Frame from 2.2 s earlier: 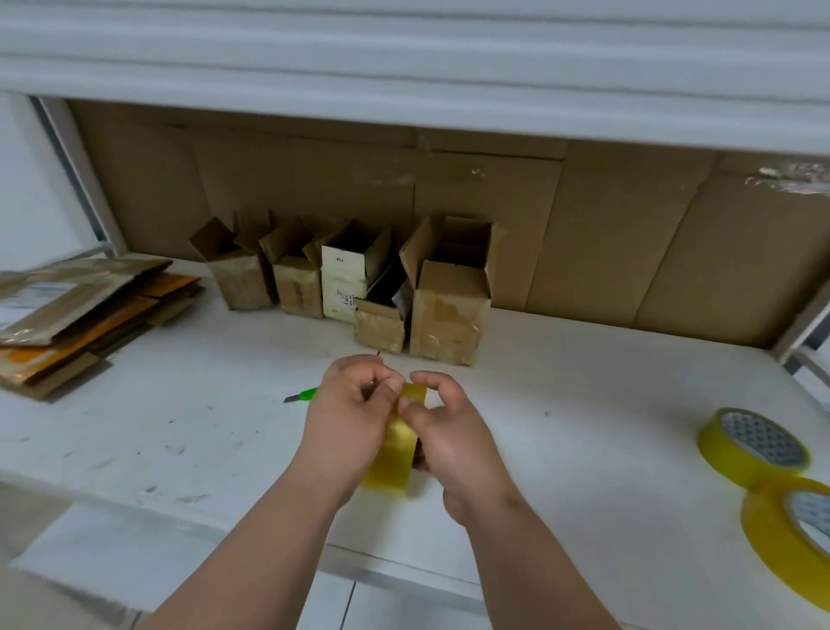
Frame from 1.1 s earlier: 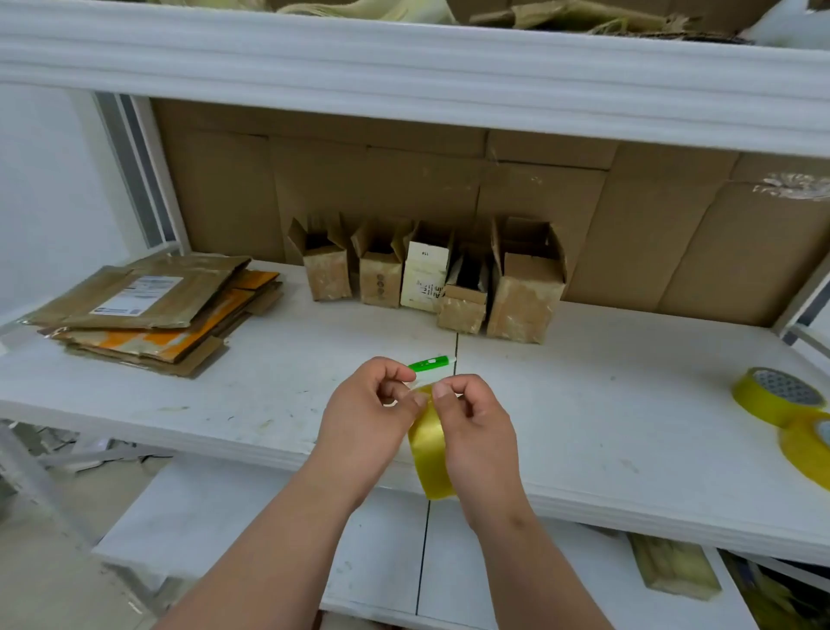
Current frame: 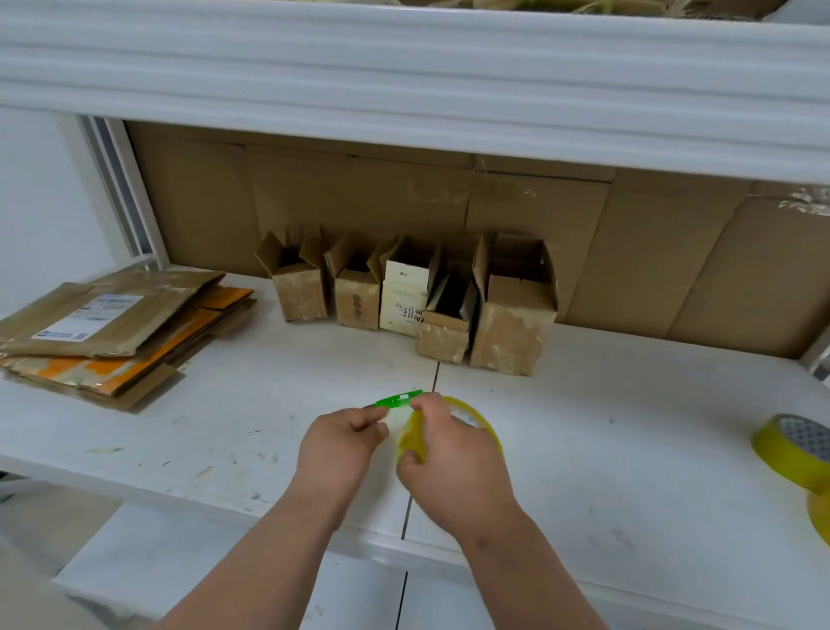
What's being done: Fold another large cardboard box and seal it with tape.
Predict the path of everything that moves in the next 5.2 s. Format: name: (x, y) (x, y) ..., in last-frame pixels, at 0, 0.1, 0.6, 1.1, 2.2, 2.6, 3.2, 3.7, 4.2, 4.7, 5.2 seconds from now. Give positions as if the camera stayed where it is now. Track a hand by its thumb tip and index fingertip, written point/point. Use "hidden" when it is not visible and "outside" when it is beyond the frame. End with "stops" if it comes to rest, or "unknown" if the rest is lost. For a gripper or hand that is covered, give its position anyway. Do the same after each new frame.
yellow packing tape roll: (451, 431) (483, 440) (488, 464) stops
large brown cardboard box with white label: (104, 313) (104, 313) (104, 313) (104, 313) (63, 216) (163, 331) (265, 395) (292, 384) (281, 384) (292, 389) (292, 386)
left hand: (381, 427)/(392, 409) (373, 425)/(380, 399) (257, 380)/(262, 364) (71, 363)/(75, 330) outside outside (130, 340)/(160, 312) (145, 293)/(218, 306) (172, 314)/(218, 318) (224, 322)/(208, 297) (243, 334)/(211, 233)
right hand: (409, 443)/(409, 390) (427, 439)/(427, 391) (346, 398)/(355, 377) (144, 392)/(168, 358) (124, 343)/(155, 308) (181, 373)/(236, 326) (283, 393)/(364, 349) (313, 392)/(391, 338) (341, 354)/(359, 363) (358, 358)/(392, 341) (357, 354)/(408, 268)

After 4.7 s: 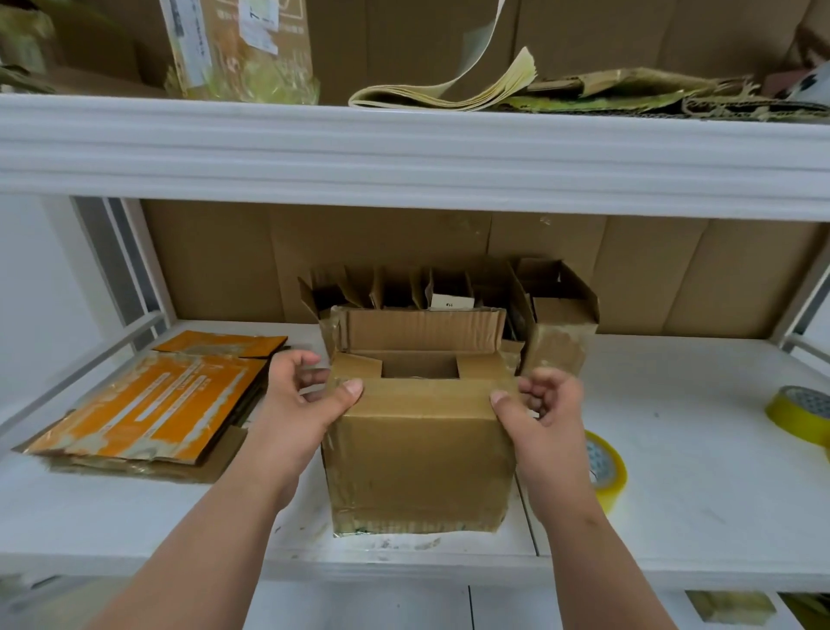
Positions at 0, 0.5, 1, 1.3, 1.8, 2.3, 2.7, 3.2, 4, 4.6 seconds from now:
yellow packing tape roll: (597, 472) (597, 472) (597, 472) (597, 472) (597, 472) (576, 459) (567, 381) (435, 352) (384, 359) (407, 340)
large brown cardboard box with white label: (418, 429) (419, 427) (422, 436) (423, 439) (424, 441) (424, 442) (421, 440) (411, 453) (422, 435) (422, 435)
left hand: (359, 374)/(327, 351) (371, 383)/(328, 289) (368, 380)/(373, 357) (378, 380)/(372, 361) (406, 390)/(389, 362) (368, 384)/(378, 356) (378, 375)/(386, 368) (351, 371)/(354, 346) (320, 343)/(331, 357) (302, 334)/(315, 349)
right hand: (494, 390)/(518, 370) (485, 386)/(517, 302) (481, 379)/(469, 363) (471, 378)/(468, 381) (480, 369)/(470, 380) (552, 497)/(550, 470) (563, 399)/(569, 379) (422, 375)/(406, 346) (398, 386)/(394, 355) (395, 353)/(400, 333)

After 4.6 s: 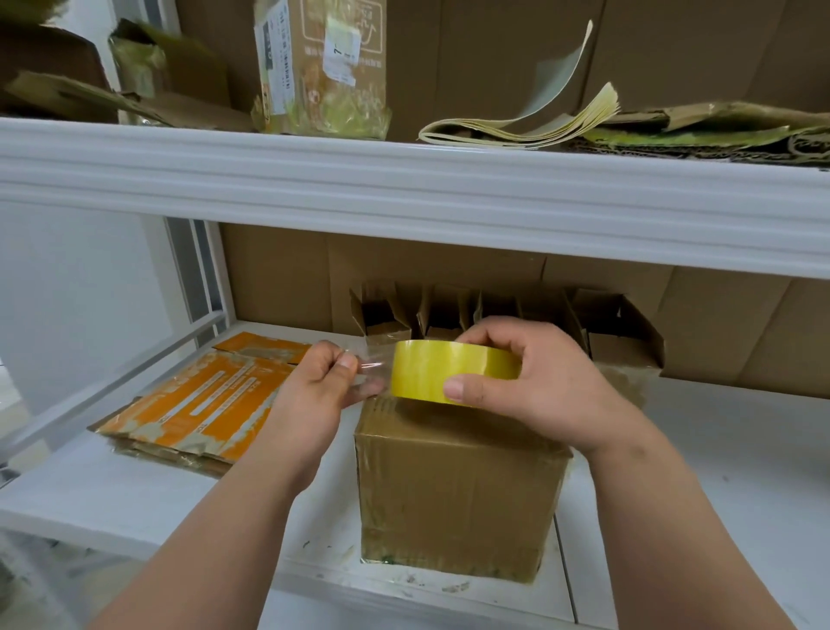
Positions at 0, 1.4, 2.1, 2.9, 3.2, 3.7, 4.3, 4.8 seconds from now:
yellow packing tape roll: (454, 373) (580, 374) (654, 361) (634, 400) (625, 419) (604, 438) (596, 450) (553, 474)
large brown cardboard box with white label: (460, 483) (460, 483) (460, 483) (460, 483) (460, 483) (460, 457) (458, 442) (444, 423)
left hand: (350, 354)/(361, 370) (355, 356)/(365, 373) (345, 359)/(361, 377) (336, 367)/(352, 369) (342, 366)/(355, 366) (372, 408)/(386, 412) (401, 361)/(380, 379) (470, 372)/(399, 354)
right hand: (443, 389)/(448, 367) (581, 357)/(561, 354) (591, 316)/(592, 324) (572, 369)/(582, 375) (559, 389)/(578, 393) (542, 408)/(539, 401) (533, 404)/(536, 409) (541, 447)/(507, 424)

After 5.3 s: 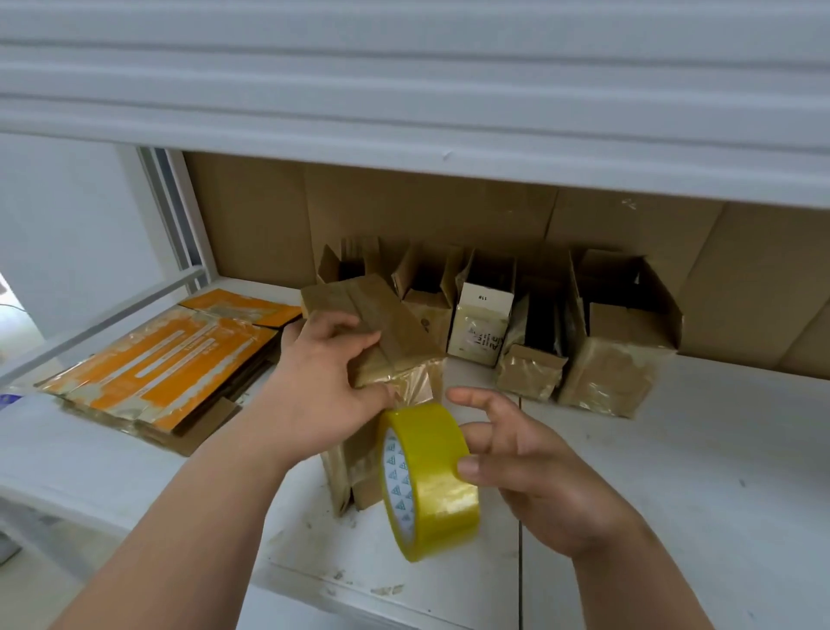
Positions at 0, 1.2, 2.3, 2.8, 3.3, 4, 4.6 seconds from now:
yellow packing tape roll: (428, 481) (393, 521) (379, 499) (379, 498) (377, 497) (376, 499) (350, 472)
large brown cardboard box with white label: (371, 377) (374, 368) (387, 351) stops
green utility knife: hidden (486, 448) (463, 417) (422, 409) (426, 408) (496, 474) (496, 474)
left hand: (408, 385)/(383, 323) (369, 379)/(344, 325) (377, 410)/(383, 431) (381, 409)/(385, 430) (383, 410)/(389, 432) (382, 415)/(381, 443) (364, 409)/(360, 429)
right hand: (459, 472)/(442, 400) (404, 531)/(392, 526) (446, 417)/(446, 416) (412, 404)/(415, 406) (420, 396)/(424, 402) (489, 444)/(489, 420) (385, 369)/(425, 322)

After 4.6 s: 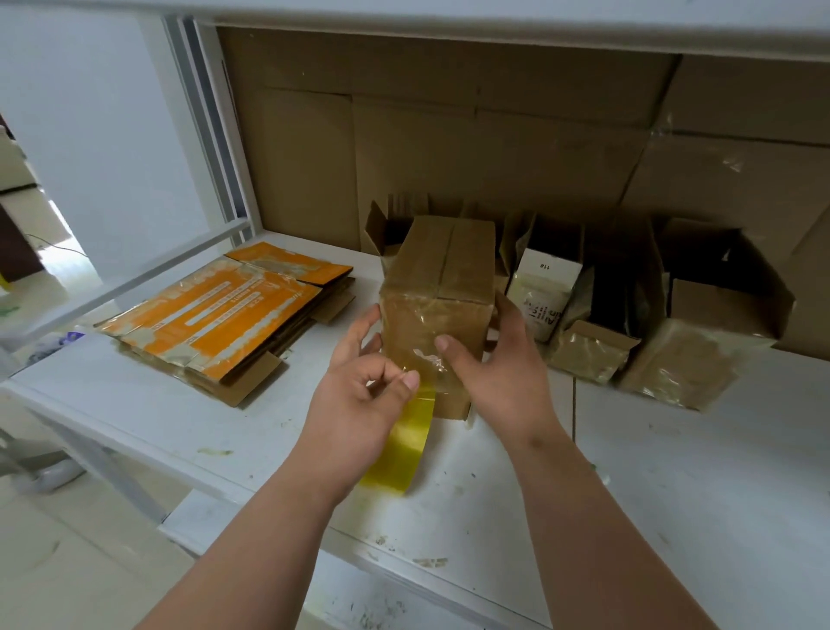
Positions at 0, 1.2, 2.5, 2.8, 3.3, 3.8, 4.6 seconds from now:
yellow packing tape roll: (399, 442) (398, 412) (523, 399) (523, 396) (537, 381) (598, 354) (574, 328)
left hand: (417, 378)/(412, 398) (383, 340)/(397, 347) (365, 321)/(359, 295) (357, 318)/(328, 274) (363, 289)/(369, 286) (335, 251)/(329, 246) (342, 265)/(342, 268)
right hand: (439, 337)/(484, 289) (400, 443)/(393, 426) (508, 399)/(528, 411) (509, 402)/(532, 411) (569, 379)/(538, 369) (666, 320)/(601, 321) (570, 258)/(565, 268)

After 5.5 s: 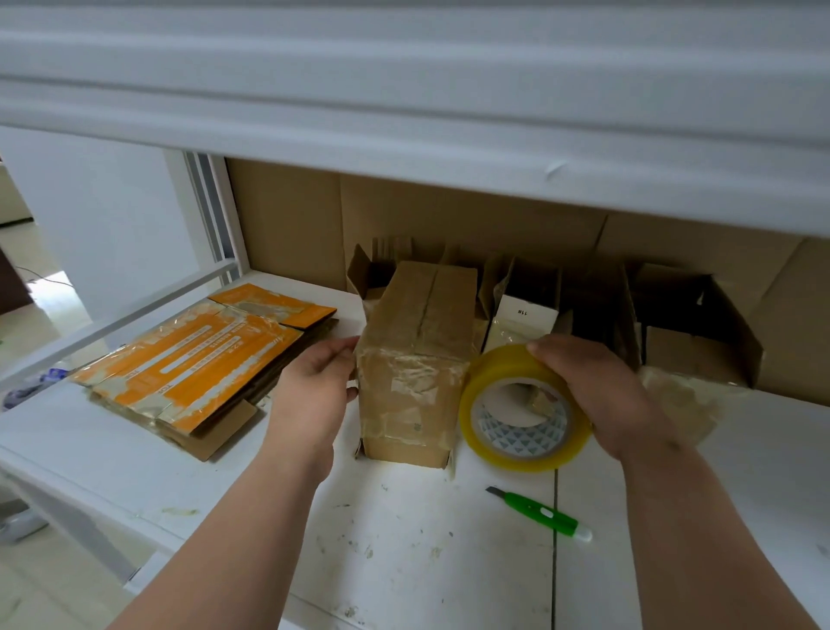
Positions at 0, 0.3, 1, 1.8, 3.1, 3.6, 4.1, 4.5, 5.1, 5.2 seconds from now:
yellow packing tape roll: (525, 409) (525, 444) (470, 440) (470, 440) (339, 497) (341, 496) (351, 514) (344, 491) stops
large brown cardboard box with white label: (416, 361) (431, 357) (398, 354) (391, 352) (376, 367) (377, 369) (375, 369) (377, 366) (385, 366) (385, 366)
green utility knife: (541, 514) (541, 514) (541, 514) (541, 514) (541, 514) (541, 514) (541, 514) (519, 484) (484, 434) (459, 422)
left hand: (344, 352)/(366, 337) (385, 335)/(390, 358) (337, 341)/(351, 300) (357, 352)/(355, 317) (343, 426)/(320, 322) (336, 397)/(316, 312) (329, 370)/(291, 323) (310, 369)/(285, 331) (333, 403)/(313, 390) (331, 405)/(314, 397)
right hand: (526, 341)/(515, 359) (508, 340)/(483, 332) (414, 353)/(430, 332) (418, 374)/(436, 327) (336, 486)/(358, 445) (346, 526)/(337, 480) (345, 495)/(340, 505) (479, 482)/(479, 458) (477, 425)/(483, 422) (449, 415)/(452, 409)

